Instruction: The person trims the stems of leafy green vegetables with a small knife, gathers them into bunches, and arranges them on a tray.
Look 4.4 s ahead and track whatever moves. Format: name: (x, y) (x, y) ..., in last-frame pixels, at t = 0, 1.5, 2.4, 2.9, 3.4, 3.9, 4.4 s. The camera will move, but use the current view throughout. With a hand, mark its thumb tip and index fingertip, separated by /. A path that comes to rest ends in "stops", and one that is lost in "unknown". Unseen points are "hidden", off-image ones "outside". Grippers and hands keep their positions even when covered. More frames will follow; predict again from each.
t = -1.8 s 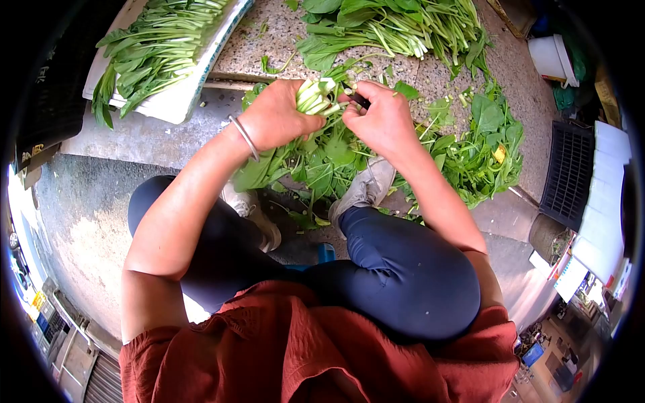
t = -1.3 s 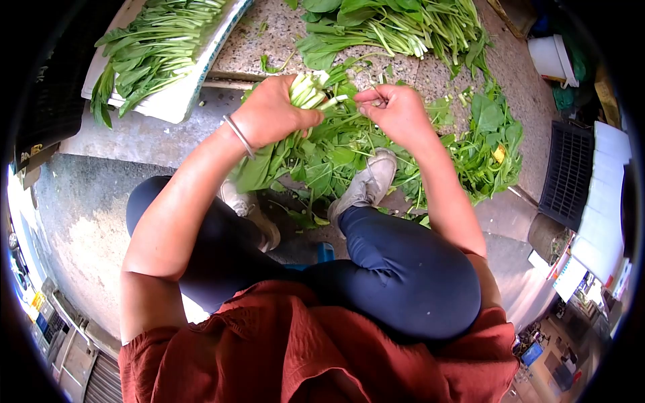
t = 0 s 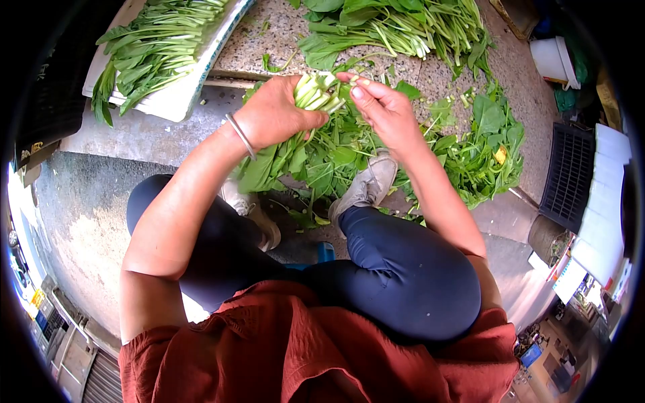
small knife with teal handle: hidden (380, 104) (401, 63) (380, 97) (401, 64) (412, 46) (393, 62)
bunch of leafy greens: (297, 121) (304, 108) (298, 116) (309, 116) (298, 118) stops
left hand: (326, 118)/(321, 106) (325, 121)/(332, 101) (326, 108)/(327, 79) (326, 122)/(325, 107) (327, 111)/(328, 96) (326, 113)/(328, 90) (319, 121)/(324, 99)
right hand: (349, 93)/(339, 82) (353, 109)/(355, 101) (389, 66)/(405, 56) (349, 99)/(345, 89) (354, 84)/(338, 82) (403, 53)/(417, 40) (383, 68)/(388, 60)

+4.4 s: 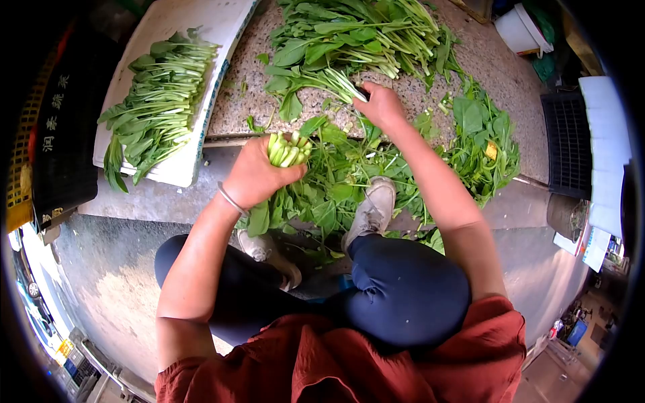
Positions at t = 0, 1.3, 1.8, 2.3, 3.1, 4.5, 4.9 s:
small knife with teal handle: (363, 93) (382, 115) (341, 162) (341, 138) (342, 132) (334, 162) (345, 163)
bunch of leafy greens: (284, 171) (285, 170) (277, 170) (281, 175) (285, 185) (277, 173) (278, 173)
left hand: (301, 171)/(302, 150) (293, 158)/(291, 138) (294, 154)/(293, 143) (298, 161)/(300, 148) (299, 176)/(297, 157) (297, 160)/(296, 147) (297, 161)/(297, 143)
right hand: (356, 102)/(359, 92) (342, 128)/(341, 111) (319, 129)/(304, 120) (316, 135)/(308, 125) (314, 135)/(311, 133) (313, 129)/(293, 128) (313, 129)/(303, 123)

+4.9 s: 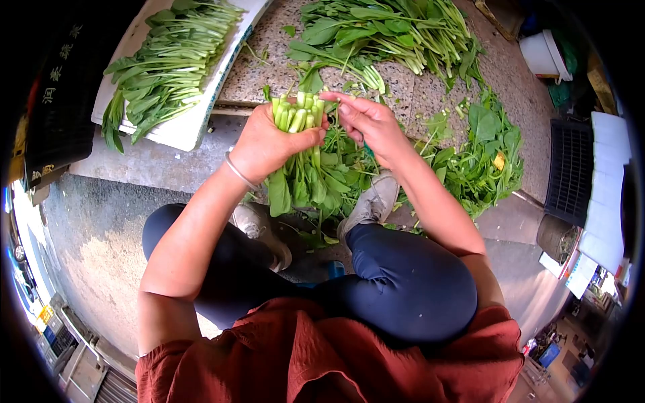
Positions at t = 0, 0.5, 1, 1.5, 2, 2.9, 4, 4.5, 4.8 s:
small knife with teal handle: (367, 147) (389, 78) (424, 117) (394, 104) (391, 136) hidden (375, 123) (349, 109) (357, 112)
bunch of leafy greens: (298, 146) (304, 148) (302, 136) (305, 152) (305, 157) (300, 158) (303, 159) (310, 167) (310, 165)
left hand: (321, 136)/(323, 118) (327, 133)/(325, 107) (323, 140)/(323, 120) (328, 163)/(328, 135) (327, 157)/(329, 132) (320, 163)/(319, 143) (328, 152)/(318, 120) (332, 155)/(320, 108) (339, 162)/(328, 103)
right hand: (341, 107)/(328, 99) (370, 85)/(382, 81) (387, 118)/(384, 91) (352, 110)/(352, 82) (378, 96)/(351, 88) (362, 100)/(354, 84) (342, 131)/(334, 124) (303, 141)/(312, 98) (308, 132)/(315, 113)

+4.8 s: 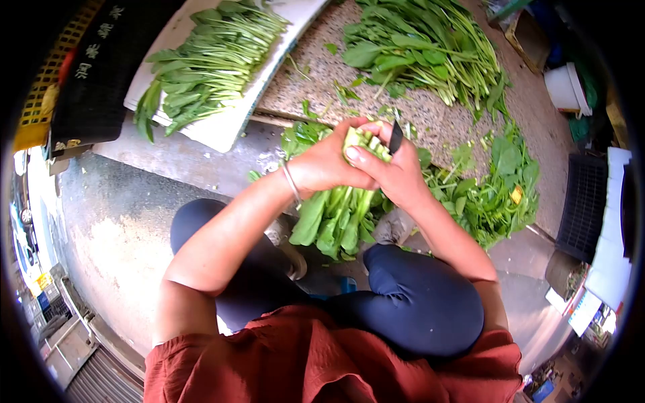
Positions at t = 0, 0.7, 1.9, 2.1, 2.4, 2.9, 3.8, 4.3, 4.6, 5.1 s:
small knife with teal handle: (395, 139) (437, 134) (484, 139) (479, 132) (455, 112) (484, 90) (519, 64) (426, 108) (439, 113) (459, 100)
bunch of leafy greens: (348, 183) (390, 167) (222, 51) (225, 49) (223, 31) hidden hidden hidden hidden hidden
bunch of leafy greens: hidden hidden hidden hidden hidden hidden (492, 17) (370, 92) (374, 94) (418, 63)
left hand: (373, 184)/(366, 126) (408, 194)/(384, 119) (217, 45)/(256, 23) (222, 46)/(264, 19) (239, 47)/(266, 5) (582, 357)/(552, 360) (349, 102)/(349, 98) (361, 146)/(357, 138) (351, 154)/(348, 141) (359, 118)/(364, 100)
right hand: (350, 153)/(357, 135) (395, 126)/(400, 115) (454, 120)/(455, 108) (451, 117)/(451, 106) (427, 103)/(427, 92) (398, 103)/(397, 93) (508, 55)/(510, 56) (410, 112)/(419, 98) (429, 111)/(430, 110) (446, 90)/(445, 88)

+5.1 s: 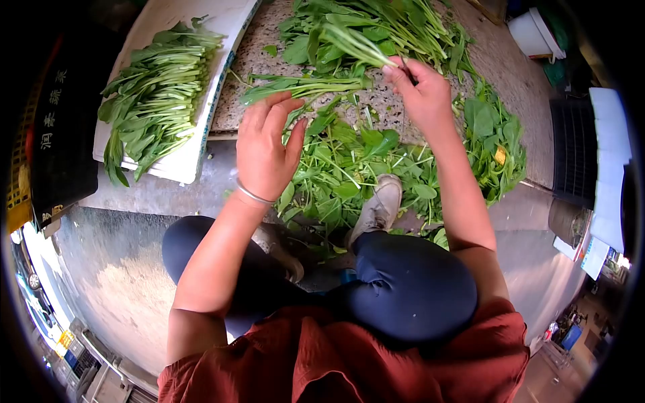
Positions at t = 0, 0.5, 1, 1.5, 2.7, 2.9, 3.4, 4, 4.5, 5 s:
small knife with teal handle: (409, 74) (356, 138) (349, 156) (354, 106) (343, 150) (356, 142) (355, 86) (386, 94) (372, 118) (355, 147)
bunch of leafy greens: (353, 45) (291, 121) (296, 130) (281, 131) (284, 140) (283, 141) (277, 138) (292, 137) (296, 148) (296, 149)
left hand: (301, 123)/(300, 103) (302, 119)/(307, 115) (305, 132)/(311, 134) (300, 126)/(298, 132) (300, 124)/(304, 129) (299, 126)/(307, 132) (300, 121)/(300, 122) (284, 136)/(301, 101) (305, 118)/(317, 127) (307, 120)/(317, 129)
right hand: (391, 66)/(391, 64) (333, 97)/(318, 109) (321, 120)/(304, 119) (329, 106)/(326, 102) (310, 117)/(296, 109) (324, 109)/(311, 105) (347, 93)/(351, 78) (357, 100)/(357, 92) (334, 102)/(330, 97) (325, 115)/(314, 99)

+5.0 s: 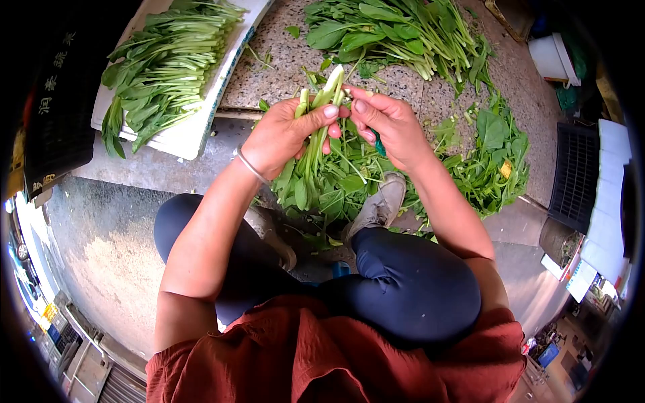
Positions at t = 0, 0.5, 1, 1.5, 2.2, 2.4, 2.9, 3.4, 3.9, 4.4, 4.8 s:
small knife with teal handle: (378, 142) (382, 146) (444, 77) (474, 43) (499, 54) (513, 58) (387, 110) (401, 134) hidden hidden hidden
bunch of leafy greens: (315, 136) (321, 117) (293, 106) (305, 105) (301, 108) (296, 104) (313, 126) (313, 131) (318, 121) (316, 116) (322, 119)
left hand: (336, 107)/(342, 118) (330, 123)/(323, 122) (304, 104)/(302, 102) (320, 103)/(318, 105) (317, 103)/(314, 104) (317, 100)/(311, 102) (316, 134)/(335, 98) (334, 116)/(333, 106) (338, 127)/(334, 101) (330, 125)/(323, 104) (333, 132)/(328, 112)
right hand: (353, 106)/(340, 87) (353, 104)/(337, 94) (391, 112)/(399, 79) (461, 42)/(465, 36) (486, 28)/(486, 26) (503, 28)/(494, 18) (352, 114)/(344, 107) (388, 92)/(360, 76) (375, 99)/(364, 82) (351, 119)/(343, 91) (365, 102)/(355, 86)

